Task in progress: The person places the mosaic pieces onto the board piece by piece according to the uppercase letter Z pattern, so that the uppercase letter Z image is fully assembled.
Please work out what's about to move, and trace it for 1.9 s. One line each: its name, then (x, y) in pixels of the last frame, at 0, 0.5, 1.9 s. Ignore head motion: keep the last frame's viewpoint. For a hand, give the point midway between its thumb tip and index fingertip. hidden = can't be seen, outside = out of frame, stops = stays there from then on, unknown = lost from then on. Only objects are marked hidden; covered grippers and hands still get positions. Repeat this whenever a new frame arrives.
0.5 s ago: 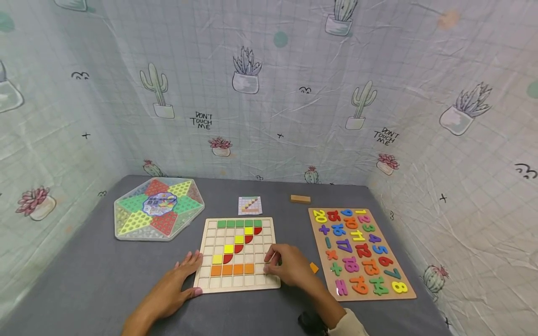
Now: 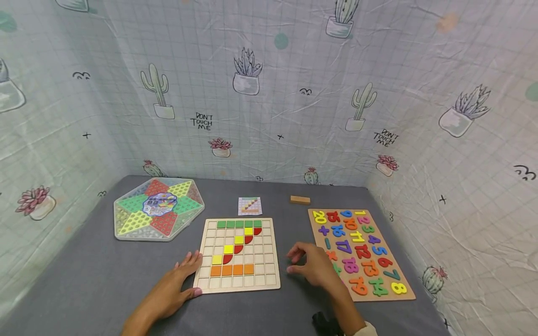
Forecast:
orange square mosaic piece: (313, 268) (311, 268) (278, 268)
right hand: (285, 264) (301, 270) (278, 269)

